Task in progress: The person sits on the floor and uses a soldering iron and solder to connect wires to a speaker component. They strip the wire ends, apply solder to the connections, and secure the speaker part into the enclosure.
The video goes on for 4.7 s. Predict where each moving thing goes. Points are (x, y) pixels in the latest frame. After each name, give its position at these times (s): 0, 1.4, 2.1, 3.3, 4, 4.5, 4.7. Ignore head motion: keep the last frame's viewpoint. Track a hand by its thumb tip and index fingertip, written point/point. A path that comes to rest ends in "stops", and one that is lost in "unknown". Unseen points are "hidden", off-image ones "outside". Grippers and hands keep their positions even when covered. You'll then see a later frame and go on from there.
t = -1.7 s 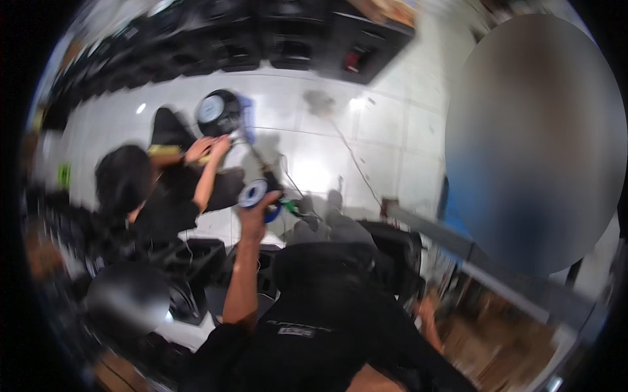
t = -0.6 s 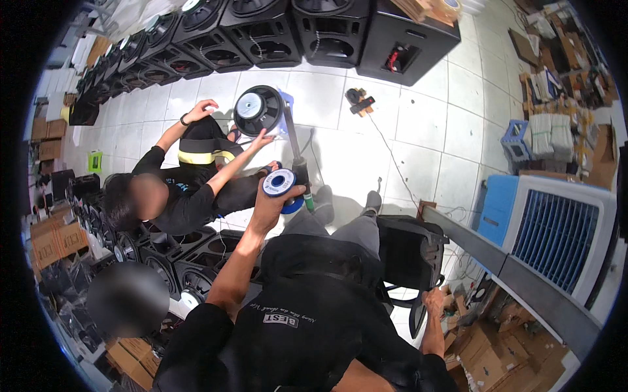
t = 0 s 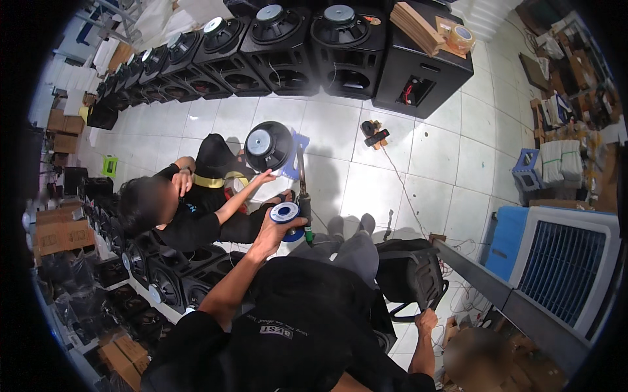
blue solder wire spool: (286, 217) (247, 85) (175, 153) (188, 128) (255, 90) (232, 49) (233, 50)
soldering iron with green and black handle: (304, 203) (265, 77) (184, 131) (201, 113) (278, 80) (251, 49) (250, 53)
black office chair: (406, 273) (395, 220) (321, 139) (333, 165) (346, 181) (339, 150) (343, 147)
left hand: (301, 222)/(300, 203) (260, 88)/(264, 86) (189, 145)/(189, 137) (202, 126)/(206, 119) (269, 95)/(263, 83) (239, 55)/(240, 55) (239, 57)/(239, 55)
right hand: (421, 315)/(424, 315) (428, 281)/(431, 281) (355, 169)/(356, 175) (355, 235)/(354, 236) (352, 250)/(365, 259) (336, 170)/(348, 174) (343, 167)/(355, 171)

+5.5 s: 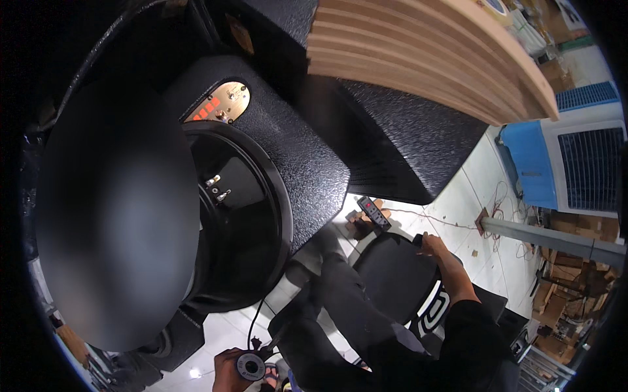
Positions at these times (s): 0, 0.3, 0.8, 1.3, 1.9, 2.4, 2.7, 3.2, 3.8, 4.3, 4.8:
blue solder wire spool: (251, 367) (244, 339) (249, 325) (266, 318) (261, 306) (308, 265) (319, 253) (298, 261) (288, 272) stops
soldering iron with green and black handle: (253, 360) (259, 321) (263, 304) (285, 303) (287, 289) (335, 262) (348, 246) (401, 212) (382, 204) (415, 168) (398, 203)
black office chair: (398, 279) (401, 269) (400, 258) (396, 252) (402, 264) (395, 265) stops
power strip and iron holder on wooden base: (369, 216) (369, 216) (369, 216) (369, 216) (369, 216) (369, 216) (369, 216) (369, 216) (377, 207) (402, 178) (405, 179)
left hand: (254, 368)/(254, 355) (252, 338)/(249, 330) (257, 323)/(251, 317) (270, 320)/(263, 319) (275, 307)/(253, 298) (330, 268)/(313, 254) (337, 259)/(328, 253) (320, 264)/(295, 251) (306, 271)/(291, 266) (310, 270)/(302, 267) (310, 270)/(299, 267)
right hand: (417, 253)/(425, 234) (419, 247)/(427, 235) (418, 246)/(428, 236) (416, 248)/(424, 241) (417, 264)/(432, 252) (339, 258)/(333, 254) (337, 255)/(333, 245) (391, 215)/(393, 208) (379, 212)/(377, 205) (409, 172)/(409, 166) (391, 209)/(394, 208)

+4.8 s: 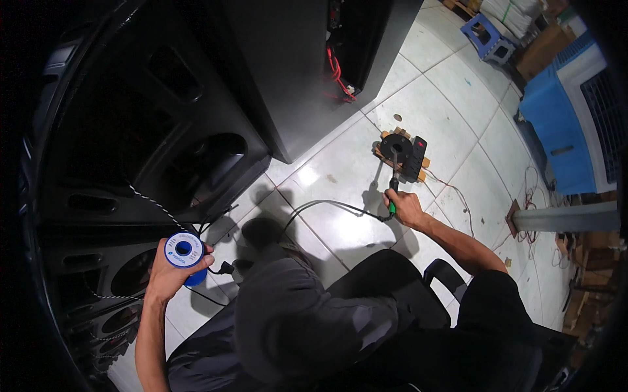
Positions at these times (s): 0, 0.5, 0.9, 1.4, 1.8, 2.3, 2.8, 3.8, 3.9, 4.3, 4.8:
blue solder wire spool: (186, 255) (190, 251) (186, 233) (183, 240) (189, 247) (208, 242) (207, 247) (208, 248) (208, 248) (210, 248) (213, 239)
soldering iron with green and black handle: (394, 185) (392, 167) (391, 173) stops
left hand: (214, 258)/(204, 252) (220, 256)/(213, 249) (201, 220)/(208, 207) (202, 228)/(206, 219) (209, 243)/(211, 230) (232, 244)/(231, 230) (231, 249)/(230, 236) (229, 251)/(229, 239) (229, 252)/(229, 240) (229, 250)/(230, 240) (237, 243)/(235, 230)
right hand: (385, 198)/(389, 196) (393, 198)/(384, 173) (275, 213)/(265, 206) (246, 227)/(254, 229) (441, 137)/(439, 129) (466, 197)/(458, 205) (564, 229)/(566, 228) (425, 157)/(423, 157) stops

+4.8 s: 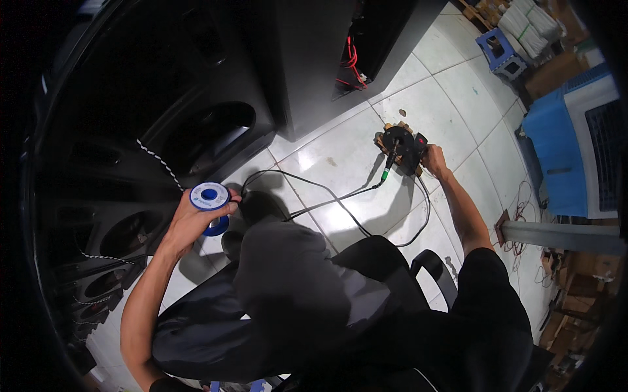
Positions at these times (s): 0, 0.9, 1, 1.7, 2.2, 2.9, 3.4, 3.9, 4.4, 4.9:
blue solder wire spool: (211, 203) (193, 222) (193, 225) (197, 224) (194, 222) (195, 217) (207, 220) (207, 222) (196, 233) (197, 229)
left hand: (234, 209)/(234, 197) (184, 222)/(197, 207) (183, 223)/(196, 206) (195, 225)/(198, 212) (190, 227)/(189, 217) (196, 231)/(186, 213) (213, 233)/(202, 217) (211, 232)/(201, 217) (191, 240)/(186, 217) (205, 236)/(191, 216)
right hand: (422, 158)/(422, 155) (259, 192)/(256, 185) (240, 196)/(238, 190) (212, 229)/(207, 220) (205, 209)/(205, 215) (212, 224)/(206, 214) (218, 221)/(214, 211) (222, 208)/(220, 202) (211, 223)/(208, 219) (214, 212)/(215, 213)

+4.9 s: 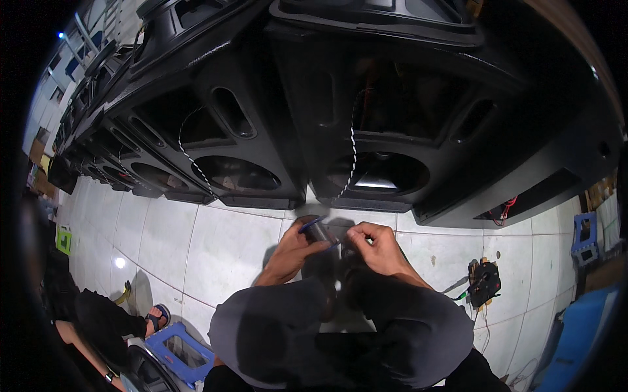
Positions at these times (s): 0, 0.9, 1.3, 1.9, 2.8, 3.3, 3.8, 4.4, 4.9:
blue solder wire spool: (320, 233) (262, 241) (262, 252) (256, 252) stops
left hand: (328, 246)/(321, 218) (268, 243)/(256, 230) (266, 253)/(257, 246) (244, 240)/(243, 238) (370, 388)/(353, 382) (311, 380)/(306, 379) (294, 389)/(286, 389) (294, 353)/(287, 346) (317, 317)/(311, 313)
right hand: (351, 234)/(347, 235) (381, 267)/(384, 262) (401, 269)/(395, 266) (410, 363)/(439, 351) (408, 375)/(413, 372) (388, 267)/(393, 268) (421, 256)/(423, 250) (394, 188)/(407, 178) (367, 151)/(377, 137)

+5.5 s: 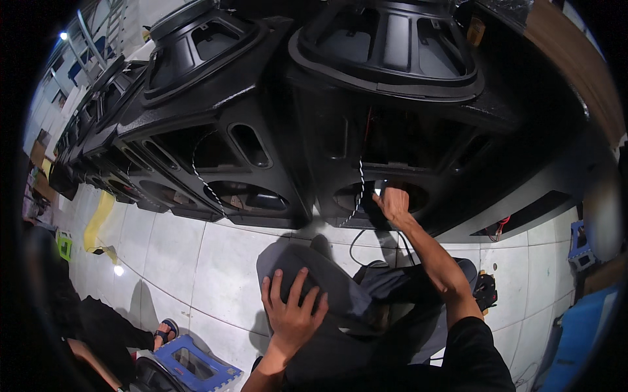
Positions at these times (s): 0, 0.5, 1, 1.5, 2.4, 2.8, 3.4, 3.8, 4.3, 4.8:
black horn tweeter with metal driver: (383, 193) (383, 216) (378, 265) (392, 272) (426, 242) (431, 241) (411, 255) (417, 227) (425, 202) (421, 214)
left hand: (320, 297)/(313, 293) (309, 282)/(301, 279) (311, 290)/(304, 286) (357, 288)/(342, 267) (401, 256)/(405, 242) (399, 259)/(398, 242) (388, 282)/(393, 269) (424, 251)/(425, 238) (438, 224)/(439, 216) (423, 234)/(426, 233)
right hand: (373, 202)/(385, 191) (380, 228)/(391, 198) (394, 272)/(412, 228) (410, 306)/(457, 265) (405, 274)/(420, 238) (419, 276)/(433, 237) (429, 245)/(441, 198) (455, 258)/(457, 238) (465, 227)/(459, 217) (449, 240)/(456, 219)

